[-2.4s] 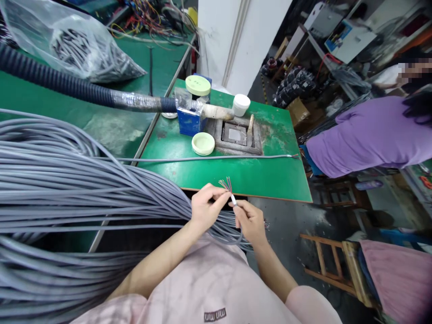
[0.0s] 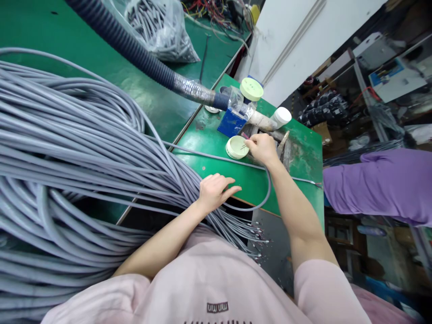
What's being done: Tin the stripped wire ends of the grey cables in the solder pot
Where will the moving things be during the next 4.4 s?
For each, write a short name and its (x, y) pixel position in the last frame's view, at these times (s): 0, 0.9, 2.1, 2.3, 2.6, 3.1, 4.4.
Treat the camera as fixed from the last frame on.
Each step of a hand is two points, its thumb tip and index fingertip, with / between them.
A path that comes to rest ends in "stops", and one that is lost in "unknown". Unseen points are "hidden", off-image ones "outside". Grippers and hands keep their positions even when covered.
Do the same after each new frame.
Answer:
grey cable with stripped wire ends: (269, 184) (278, 184) (271, 186) (268, 185) (269, 184) (281, 181) (267, 216)
left hand: (240, 189)/(234, 183) (236, 182)/(229, 186) (236, 183)/(230, 187) (236, 183)/(229, 187) (236, 183)/(229, 187) (236, 182)/(230, 187) (256, 197)/(251, 189)
right hand: (247, 141)/(248, 147) (274, 143)/(274, 149) (246, 140)/(247, 149) (240, 142)/(242, 148) (243, 142)/(246, 147) (276, 143)/(275, 149) (263, 184)/(260, 196)

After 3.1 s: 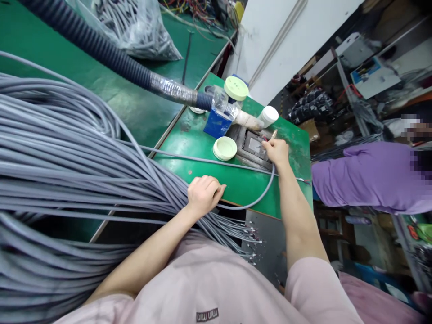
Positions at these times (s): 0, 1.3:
grey cable with stripped wire ends: (271, 181) (255, 220)
left hand: (224, 186)/(218, 191) (243, 202)/(238, 192)
right hand: (263, 142)/(263, 149) (249, 187)/(248, 199)

